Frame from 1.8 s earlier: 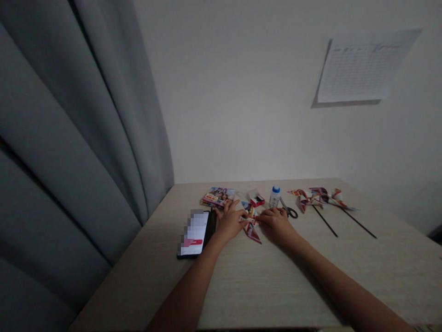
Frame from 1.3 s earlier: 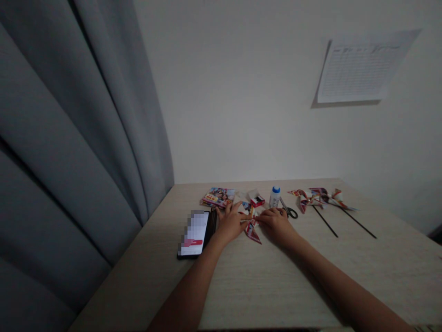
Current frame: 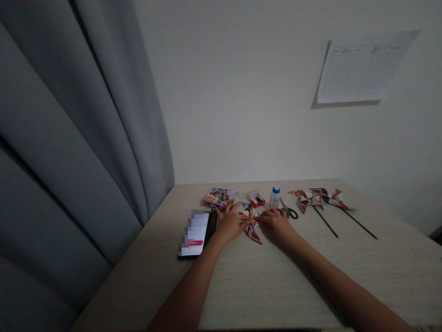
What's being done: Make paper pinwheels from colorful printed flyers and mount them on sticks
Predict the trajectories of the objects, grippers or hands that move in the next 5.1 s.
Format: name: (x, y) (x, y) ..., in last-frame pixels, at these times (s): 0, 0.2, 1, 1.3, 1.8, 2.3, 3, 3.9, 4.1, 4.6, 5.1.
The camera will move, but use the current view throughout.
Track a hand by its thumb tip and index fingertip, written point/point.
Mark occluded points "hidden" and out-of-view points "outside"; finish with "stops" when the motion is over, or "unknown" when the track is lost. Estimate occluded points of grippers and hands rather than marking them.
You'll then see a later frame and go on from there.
left hand: (250, 223)/(251, 219) (250, 223)/(250, 221) (248, 223)/(248, 217) (245, 222)/(246, 213) (245, 222)/(245, 215) (242, 223)/(241, 216) stops
right hand: (260, 222)/(255, 221) (260, 222)/(254, 220) (260, 222)/(255, 221) (260, 222)/(254, 219) (263, 216)/(257, 211) (261, 210)/(256, 207) (257, 212)/(249, 206) (256, 210)/(251, 204) stops

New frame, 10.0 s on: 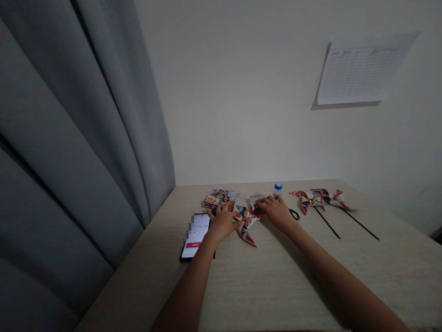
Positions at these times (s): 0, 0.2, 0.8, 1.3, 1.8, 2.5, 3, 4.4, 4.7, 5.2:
left hand: (241, 223)/(240, 218) (242, 224)/(240, 218) (243, 224)/(241, 219) (243, 224)/(241, 219) (242, 224)/(241, 218) (241, 224)/(241, 219) (242, 225)/(242, 220) (248, 217)/(248, 215) stops
right hand: (264, 209)/(259, 207) (262, 210)/(260, 209) (262, 211)/(258, 210) (262, 210)/(261, 210) (261, 212)/(260, 212) (261, 211)/(259, 209) (260, 211)/(258, 210) (254, 210)/(254, 214) stops

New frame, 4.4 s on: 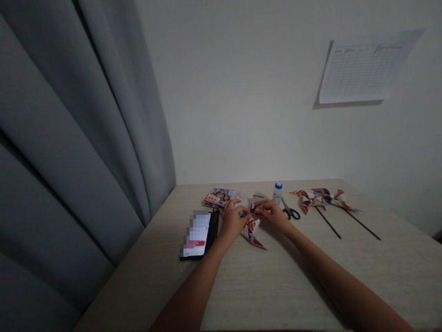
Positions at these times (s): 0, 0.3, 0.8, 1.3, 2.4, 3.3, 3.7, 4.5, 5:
left hand: (249, 216)/(249, 215) (249, 215)/(249, 214) (248, 214)/(249, 214) (246, 213)/(247, 213) (248, 213)/(250, 212) (244, 215)/(241, 215) (247, 222)/(241, 220) (249, 222)/(244, 220) (247, 219)/(244, 215)
right hand: (255, 210)/(255, 214) (254, 211)/(254, 214) (253, 212)/(252, 215) (254, 214)/(251, 212) (253, 212)/(252, 212) (254, 217)/(254, 218) (253, 228)/(251, 227) stops

